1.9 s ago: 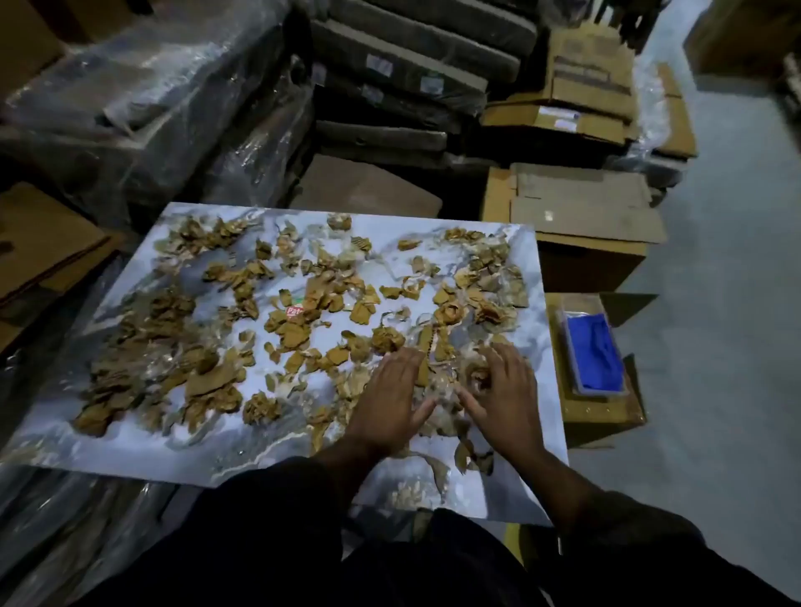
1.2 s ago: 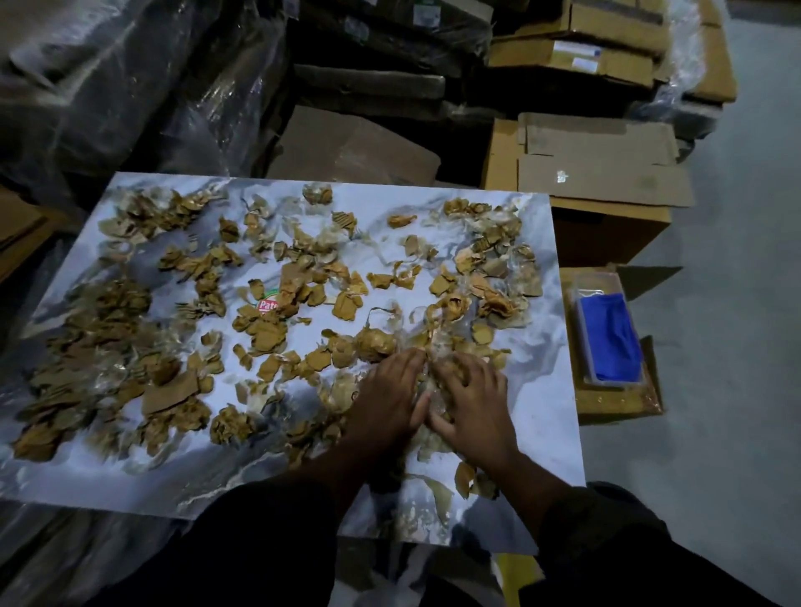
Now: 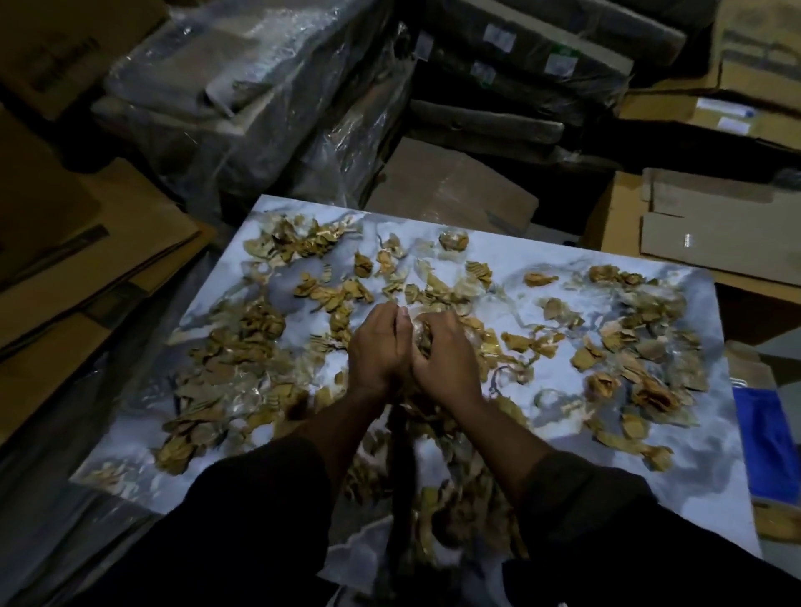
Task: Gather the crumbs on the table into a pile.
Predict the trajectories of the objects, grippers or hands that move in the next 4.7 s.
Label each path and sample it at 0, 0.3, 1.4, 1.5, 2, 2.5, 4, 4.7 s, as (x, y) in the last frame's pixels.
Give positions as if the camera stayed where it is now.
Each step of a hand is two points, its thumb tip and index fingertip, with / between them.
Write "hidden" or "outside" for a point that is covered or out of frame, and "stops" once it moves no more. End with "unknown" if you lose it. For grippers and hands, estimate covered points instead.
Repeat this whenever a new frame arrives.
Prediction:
brown cardboard and tape scraps: (419, 338) (401, 344) (446, 409) (446, 409) (502, 453) (501, 469) (420, 352) (421, 337)
left hand: (397, 306)/(398, 327) (384, 328)/(389, 338) (491, 517)/(477, 472) (482, 537)/(464, 475) (497, 497)/(484, 436) (506, 524)/(479, 442) (406, 317)/(406, 336) (401, 336)/(404, 312)
right hand: (408, 338)/(416, 324) (398, 353)/(406, 334) (587, 534)/(601, 521) (586, 550)/(613, 534) (495, 456)/(539, 408) (510, 473)/(534, 456) (416, 356)/(430, 327) (422, 374)/(447, 321)

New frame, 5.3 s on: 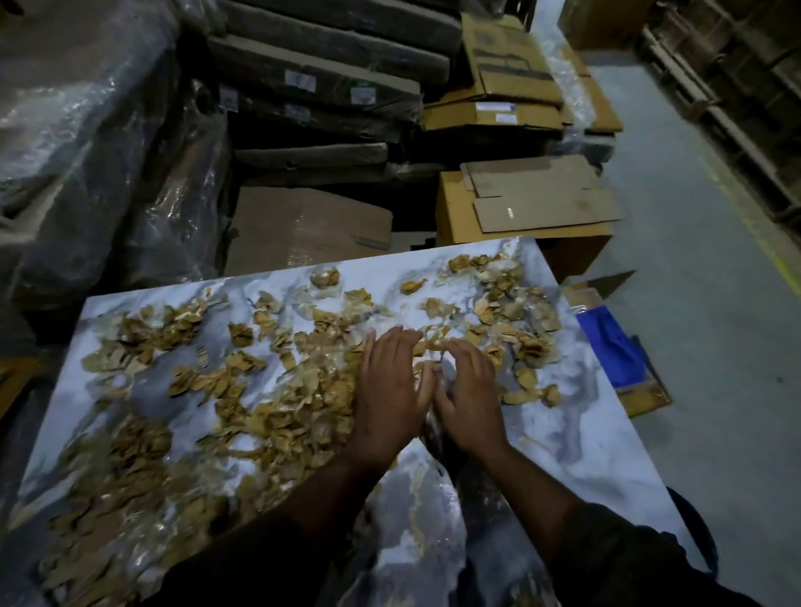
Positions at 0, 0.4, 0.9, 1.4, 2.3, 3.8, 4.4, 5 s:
brown cardboard and tape scraps: (313, 407) (521, 345) (512, 349) (513, 340) (528, 375) (316, 382) (314, 396) (341, 379)
left hand: (425, 360)/(421, 338) (510, 357)/(497, 332) (510, 353)/(485, 330) (499, 326)/(476, 301) (529, 368)/(509, 344) (305, 373)/(299, 362) (290, 384)/(283, 379) (310, 348)/(309, 340)
right hand: (434, 371)/(443, 346) (527, 355)/(542, 330) (514, 341)/(511, 323) (466, 292)/(460, 256) (529, 423)/(520, 349) (315, 409)/(308, 379) (307, 422)/(305, 368) (346, 370)/(345, 352)

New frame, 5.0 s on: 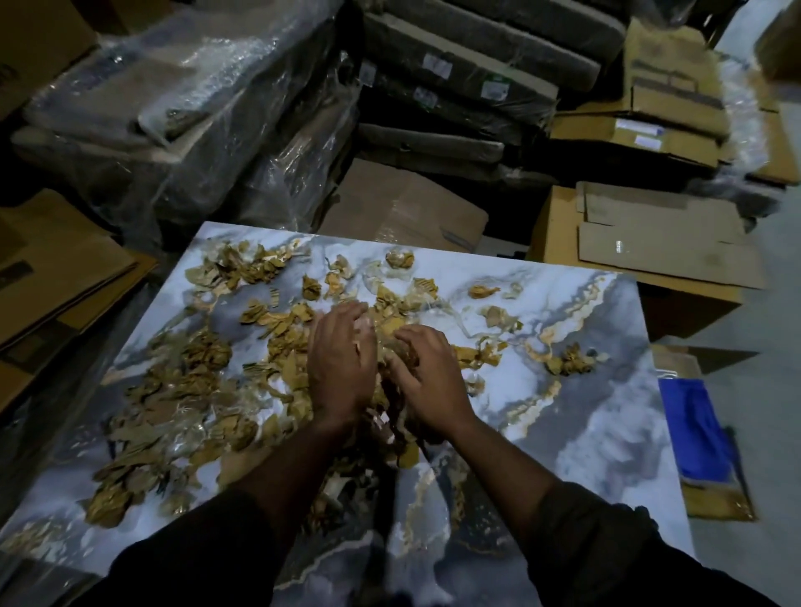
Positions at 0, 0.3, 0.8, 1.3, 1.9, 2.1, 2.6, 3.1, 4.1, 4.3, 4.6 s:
brown cardboard and tape scraps: (382, 357) (362, 371) (492, 350) (472, 352) (478, 405) (465, 409) (432, 370) (356, 362) (269, 405) (305, 399) (305, 399)
left hand: (362, 318)/(365, 311) (468, 337)/(464, 325) (491, 360)/(466, 331) (471, 353)/(463, 319) (479, 378)/(481, 369) (466, 376)/(467, 366) (432, 365)/(429, 340) (336, 365)/(338, 344) (226, 407)/(234, 390) (166, 449)/(170, 428) (127, 483)/(105, 461)
right hand: (389, 351)/(395, 333) (494, 345)/(499, 334) (510, 339)/(529, 316) (473, 339)/(463, 320) (465, 446)/(478, 375) (454, 443)/(455, 392) (425, 371)/(430, 373) (351, 375)/(357, 361) (222, 456)/(231, 415) (188, 508)/(202, 463) (175, 540)/(196, 477)

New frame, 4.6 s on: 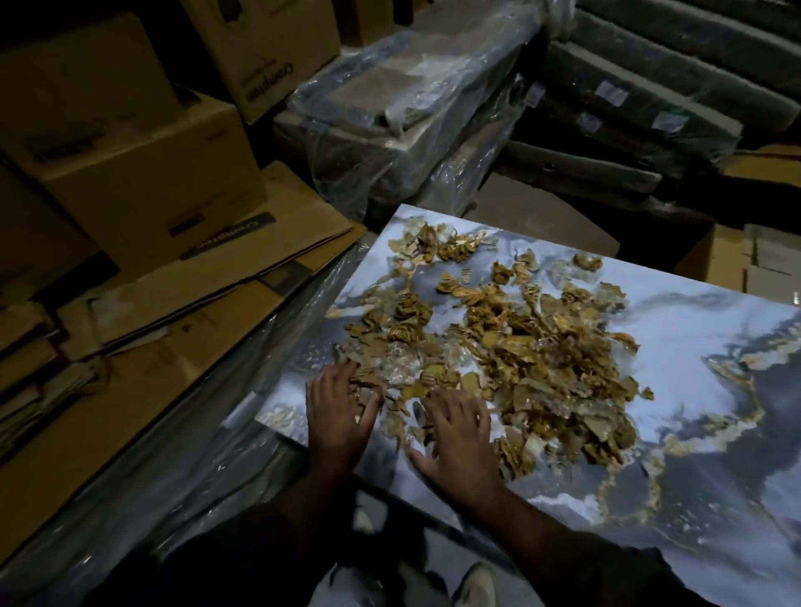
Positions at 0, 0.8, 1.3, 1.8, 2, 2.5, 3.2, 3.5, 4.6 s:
brown cardboard and tape scraps: (501, 363) (398, 371) (426, 366) (494, 340) (538, 336) (548, 361) (544, 355) (530, 343) (422, 288)
left hand: (375, 393)/(352, 373) (393, 382)/(388, 340) (421, 368)/(418, 352) (475, 304)/(478, 312) (526, 297)/(530, 301) (547, 335)/(557, 337) (550, 331)/(545, 315) (523, 324)/(519, 294) (408, 277)/(409, 264)
right hand: (408, 448)/(422, 404) (378, 391)/(405, 344) (409, 377)/(418, 363) (482, 345)/(492, 331) (532, 331)/(545, 320) (547, 364)/(558, 345) (545, 361)/(567, 334) (534, 338)/(553, 318) (424, 268)/(433, 266)

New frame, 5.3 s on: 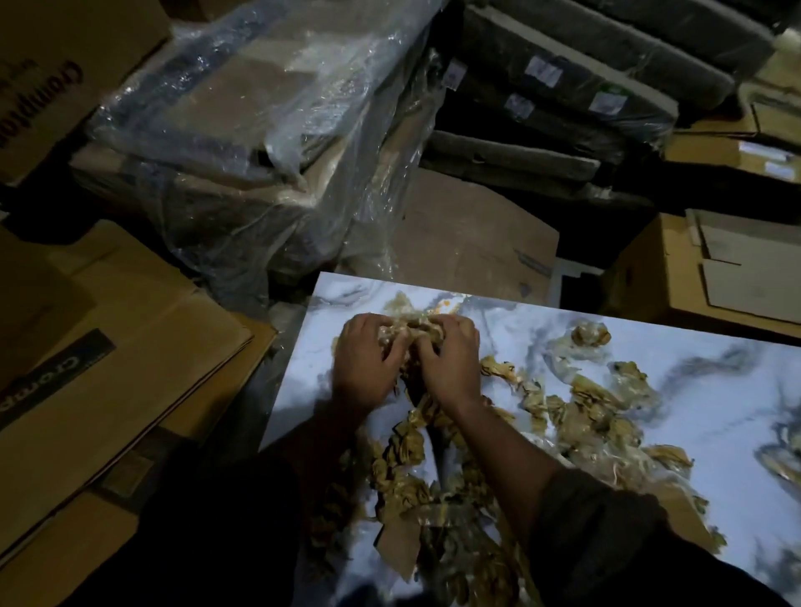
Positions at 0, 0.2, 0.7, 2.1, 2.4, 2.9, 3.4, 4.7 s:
brown cardboard and tape scraps: (411, 335) (408, 357) (378, 399) (434, 455) (542, 466) (624, 524) (589, 514) (596, 590)
left hand: (401, 332)/(388, 325) (383, 331)/(365, 305) (372, 389)/(373, 358) (407, 417)/(404, 433) (514, 408)/(500, 428) (620, 475)/(604, 483) (577, 463)/(570, 464) (478, 560)/(479, 495)
right hand: (424, 334)/(432, 323) (424, 311)/(444, 291) (386, 381)/(378, 376) (426, 460)/(430, 418) (528, 459)/(531, 424) (615, 539)/(619, 490) (577, 522)/(588, 482) outside

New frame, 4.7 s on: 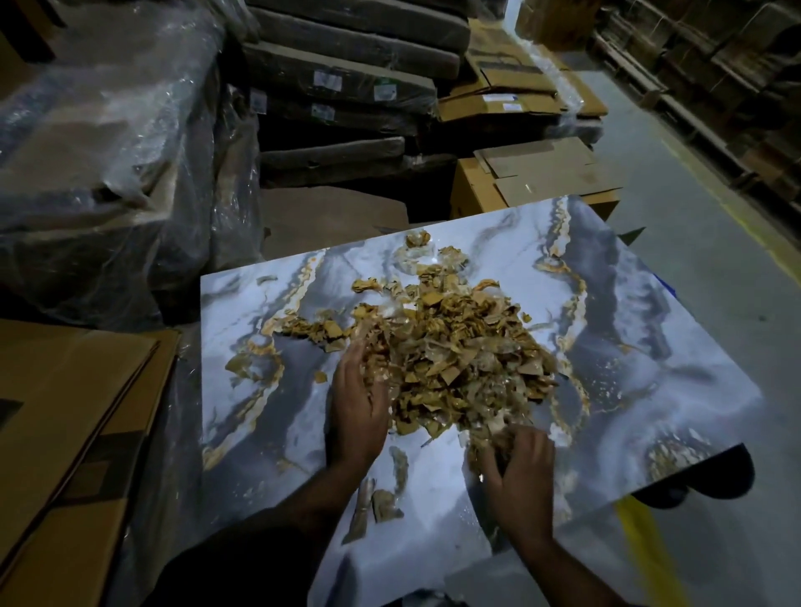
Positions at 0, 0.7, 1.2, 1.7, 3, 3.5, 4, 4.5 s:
brown cardboard and tape scraps: (451, 357) (426, 367) (423, 364) (440, 334) (427, 329) (423, 303) (426, 311) (436, 303)
left hand: (378, 375)/(364, 341) (338, 432)/(351, 427) (347, 407)/(361, 409) (430, 311)/(427, 287) (361, 290)/(333, 284) (412, 270)/(396, 247) (401, 268)/(394, 268) (420, 233)/(412, 244)
right hand: (488, 447)/(505, 438) (349, 509)/(358, 472) (391, 428)/(383, 415) (446, 301)/(451, 297) (422, 253)/(427, 227) (411, 291)/(399, 252) (404, 284)/(388, 266) (414, 259)/(410, 240)

